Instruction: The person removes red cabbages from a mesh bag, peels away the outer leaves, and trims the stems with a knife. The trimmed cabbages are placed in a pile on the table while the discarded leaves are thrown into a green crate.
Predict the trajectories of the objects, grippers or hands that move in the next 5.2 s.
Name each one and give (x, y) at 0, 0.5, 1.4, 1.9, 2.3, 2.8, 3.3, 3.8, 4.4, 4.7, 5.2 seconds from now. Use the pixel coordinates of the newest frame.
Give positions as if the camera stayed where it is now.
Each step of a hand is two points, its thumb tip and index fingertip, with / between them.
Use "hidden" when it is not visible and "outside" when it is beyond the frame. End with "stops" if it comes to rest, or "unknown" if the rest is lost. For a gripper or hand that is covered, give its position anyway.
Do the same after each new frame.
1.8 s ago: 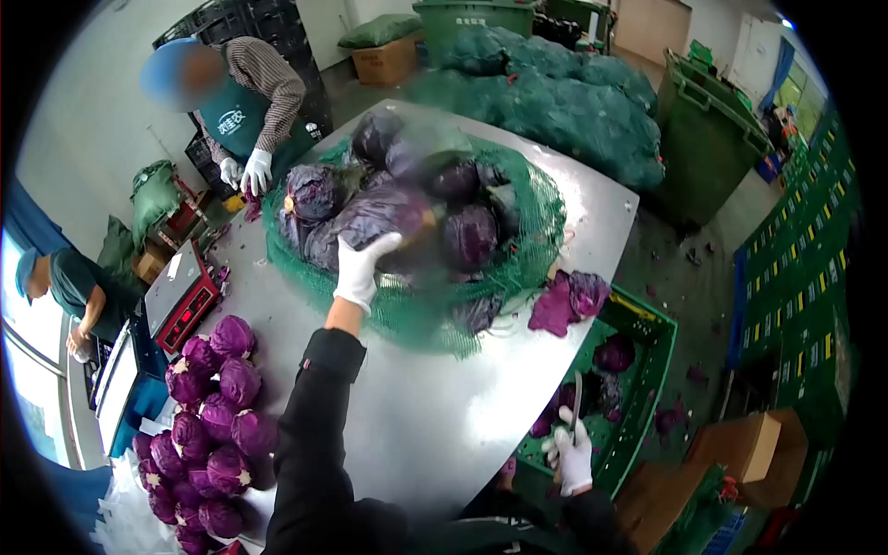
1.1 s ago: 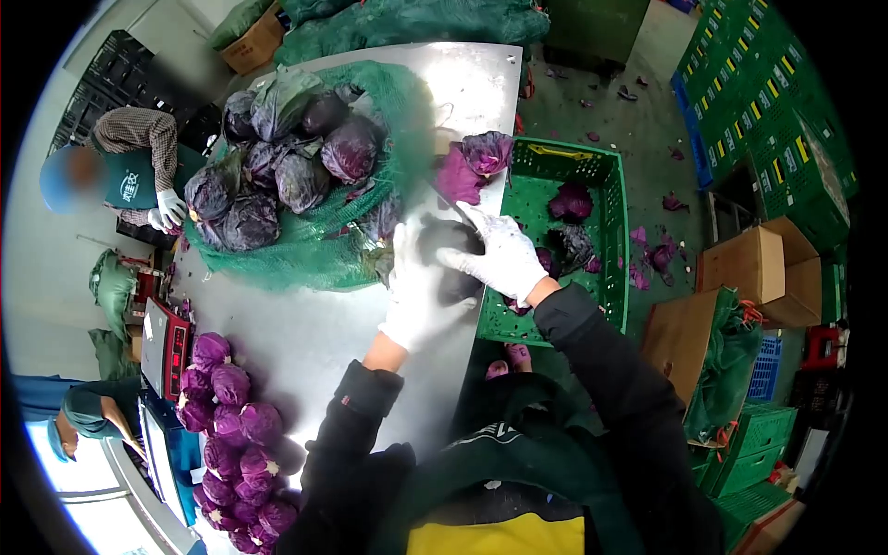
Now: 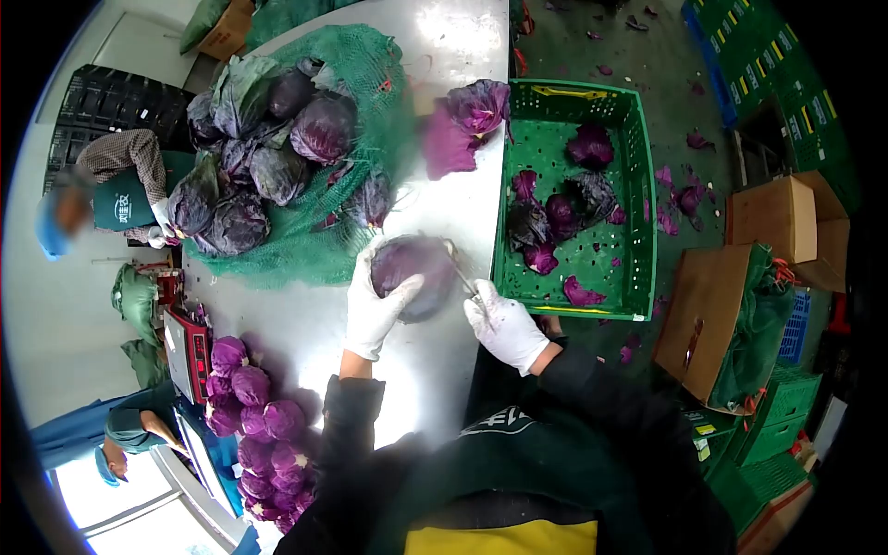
red cabbage: (413, 276) (432, 277) (398, 318) (390, 307) (403, 313) (397, 323) (387, 329) (390, 327) (391, 330) (390, 334) (382, 327)
knife: (463, 277) (453, 272) (433, 261) hidden hidden hidden (413, 294) (414, 303) (416, 313) (427, 302) (444, 283)
cut cabbage stem end: hidden hidden (426, 257) (442, 194) stops
small purple cabbage leaf: hidden hidden hidden hidden (422, 254) (486, 188) stops
left hand: (419, 281)/(387, 238) (452, 297)/(402, 250) (412, 336)/(360, 304) (407, 324)/(367, 285) (419, 339)/(368, 299) (417, 345)/(366, 323) (395, 344)/(346, 306) (425, 344)/(362, 310) (428, 352)/(367, 314) (422, 360)/(366, 316) (418, 347)/(350, 322)
right hand: (468, 307)/(473, 289) (472, 296)/(478, 275) (451, 297)/(445, 278) (434, 310)/(399, 268) (439, 251)/(435, 233) (431, 337)/(422, 294) (430, 306)/(415, 285) (431, 333)/(417, 298) (400, 330)/(404, 288) (422, 286)/(430, 253) (418, 312)/(417, 285)

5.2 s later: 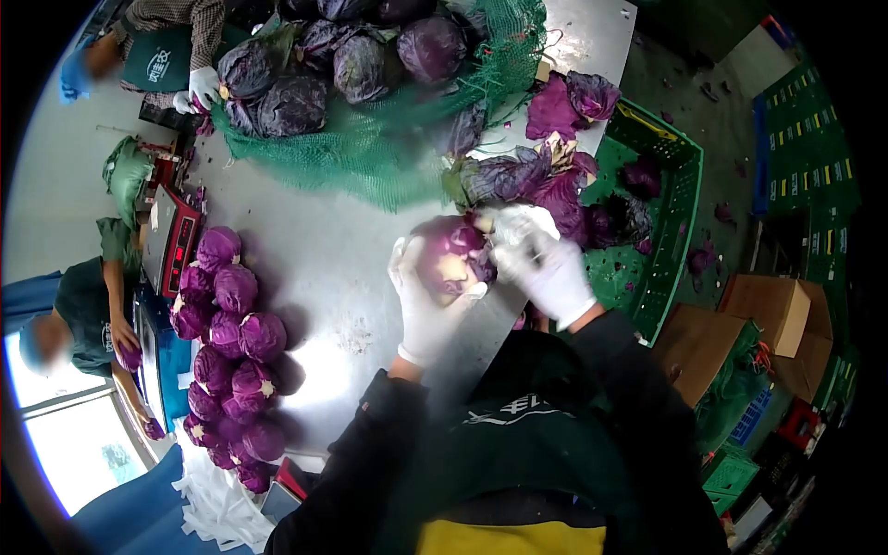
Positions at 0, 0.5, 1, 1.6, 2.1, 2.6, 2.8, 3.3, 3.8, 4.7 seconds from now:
red cabbage: (450, 258) (441, 256) (447, 264) (452, 268) (470, 257) (465, 268) (472, 267) (453, 278) stops
knife: (531, 235) (548, 225) hidden hidden (496, 213) (490, 234) (498, 221) (489, 255) (487, 258) (515, 196)
left hand: (477, 292)/(417, 241) (473, 293)/(409, 225) (476, 300)/(422, 243) (484, 302)/(432, 251) (501, 290)/(454, 236) (487, 269)/(453, 236) (489, 269)/(452, 240) (445, 273)/(404, 257) (452, 277)/(433, 236) (480, 303)/(415, 249)
right hand: (502, 253)/(508, 226) (539, 221)/(546, 206) (480, 265)/(485, 229) (485, 271)/(493, 233) (516, 239)/(509, 216) (504, 265)/(512, 243) (513, 249)/(516, 239) (478, 277)/(491, 226) (471, 278)/(477, 221) (519, 209)/(520, 205)

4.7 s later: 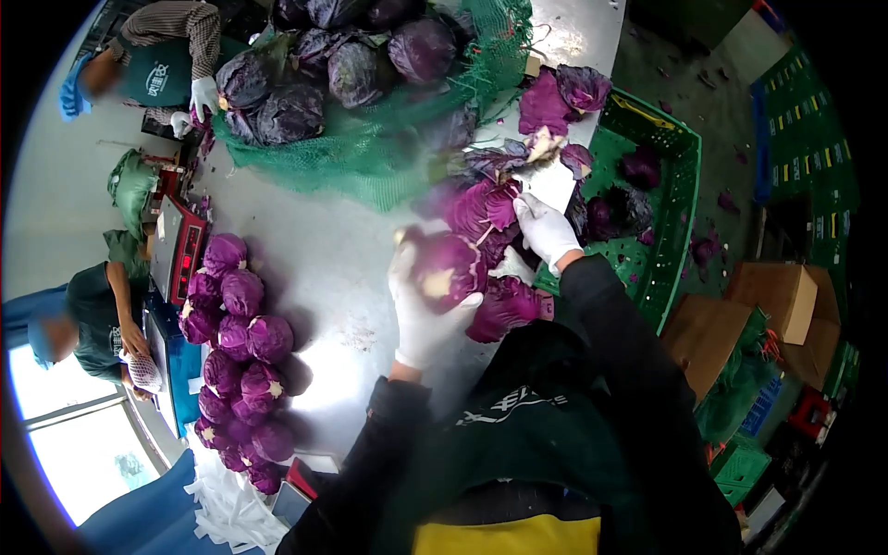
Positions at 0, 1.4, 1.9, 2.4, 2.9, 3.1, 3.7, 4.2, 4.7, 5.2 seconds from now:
red cabbage: (447, 272) (462, 261) (446, 263) (478, 233) (488, 239) (486, 237) (464, 249) (479, 246) (518, 235) (506, 240)
knife: (511, 191) hidden (503, 201) (513, 194) (519, 173) (540, 158) (577, 166) (569, 182) (561, 198) (547, 222)
large purple cabbage leaf: hidden hidden hidden hidden hidden hidden hidden (522, 209) (544, 168) (575, 173)
left hand: (477, 297)/(411, 246) (471, 300)/(439, 226) (460, 279)/(411, 230) (491, 268)/(453, 196) (502, 268)/(452, 196) (501, 269)/(446, 195) (484, 282)/(422, 232) (490, 270)/(452, 207) (508, 261)/(505, 196) (502, 275)/(476, 204)
right hand: (515, 203)/(516, 200) (488, 242)/(490, 209) (517, 234)/(512, 219) (497, 239)/(498, 185) (537, 192)/(539, 180) (551, 183)/(553, 170) (557, 195)/(578, 170) (552, 217)/(560, 204) (553, 213)/(550, 198) (529, 259)/(535, 218)

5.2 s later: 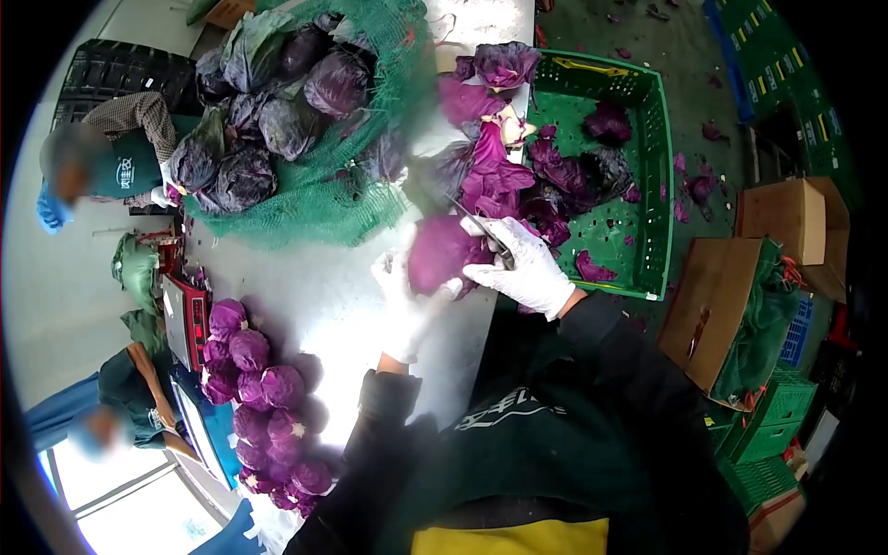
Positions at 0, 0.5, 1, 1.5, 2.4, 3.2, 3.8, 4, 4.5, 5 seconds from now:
red cabbage: (447, 257) (442, 256) (433, 260) (388, 278) (442, 281) (455, 282) (425, 280) (424, 281) (434, 292) (415, 300)
knife: (481, 228) (478, 216) (488, 212) (484, 221) (476, 237) (471, 223) (489, 231) (442, 243) (409, 260) (419, 265)
large purple cabbage leaf: (491, 173) (491, 173) (491, 173) (501, 159) (537, 173) (537, 173) (537, 173) (537, 173) (537, 173) hidden
left hand: (457, 289)/(408, 229) (455, 285)/(407, 230) (447, 292)/(392, 238) (373, 297)/(360, 249) (470, 305)/(408, 257) (490, 307)/(420, 255) (454, 297)/(387, 261) (456, 303)/(390, 257) (457, 313)/(396, 253) (434, 319)/(386, 275)
right hand: (471, 271)/(468, 227) (470, 259)/(484, 240) (472, 247)/(486, 221) (537, 184)/(536, 166) (474, 255)/(468, 231) (497, 244)/(486, 221) (497, 249)/(490, 220) (474, 279)/(468, 238) (434, 291)/(422, 251) (468, 215)/(484, 176)

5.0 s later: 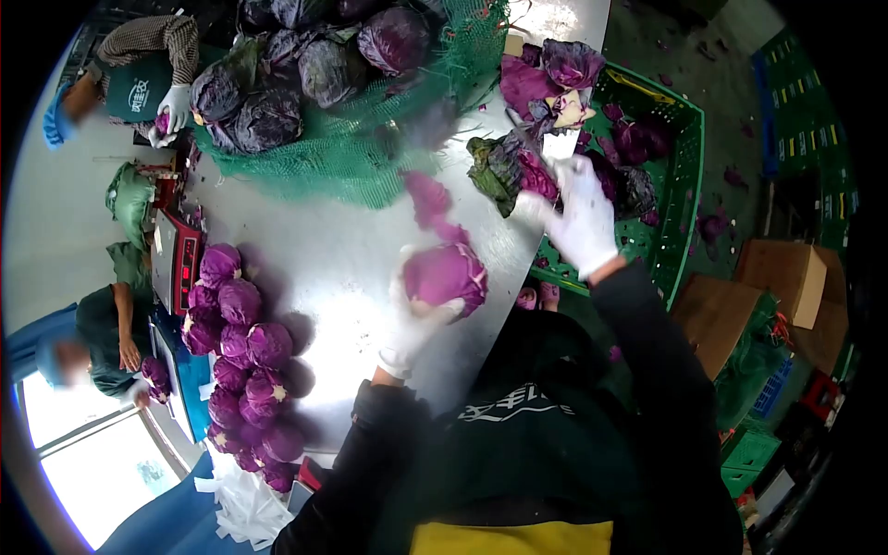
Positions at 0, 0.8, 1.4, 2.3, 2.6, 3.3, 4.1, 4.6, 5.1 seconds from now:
red cabbage: (444, 280) (441, 297) (451, 296) (451, 299) (454, 295) (444, 292) (421, 309) (427, 303) (431, 309)
knife: (460, 245) (471, 256) (475, 248) (482, 238) (481, 240) (471, 247) (459, 255) (489, 220) (473, 247)
crumpled purple cabbage leaf: (536, 175) (559, 166) stops
left hand: (462, 304)/(416, 248) (455, 334)/(412, 265) (470, 327)/(424, 262) (470, 331)/(424, 265) (474, 328)/(426, 263) (463, 309)/(410, 260) (454, 340)/(383, 284) (419, 339)/(400, 265) (375, 311)/(424, 271)
right hand: (520, 205)/(541, 169) (451, 279)/(452, 232) (476, 261)/(477, 259) (473, 267)/(477, 258) (475, 261)/(480, 255) (552, 188)/(560, 186) (459, 304)/(451, 284) (477, 268)/(465, 247) (460, 278)/(448, 259)

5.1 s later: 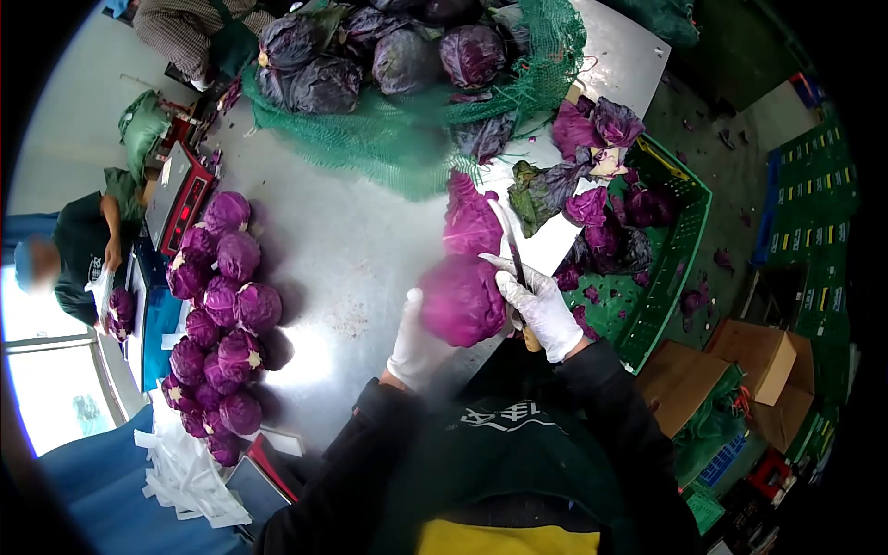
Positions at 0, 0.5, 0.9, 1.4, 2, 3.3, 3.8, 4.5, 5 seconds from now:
red cabbage: (462, 300) (461, 295) (463, 293) (454, 284) (473, 286) (485, 302) (491, 311) stops
knife: (513, 253) (537, 229) (522, 233) (535, 234) (541, 235) (531, 248) (544, 241) stops
left hand: (415, 286)/(459, 265) (425, 289)/(454, 265) (429, 284)/(454, 261) (407, 266)/(451, 254) (500, 321)/(458, 239) (505, 334)/(491, 265) (505, 340)/(494, 274) stops
right hand: (497, 277)/(485, 259) (498, 281)/(501, 271) (499, 279)/(498, 274) (517, 266)/(517, 260) (509, 276)/(507, 252) (509, 278)/(512, 277) (516, 268)/(517, 272) stops

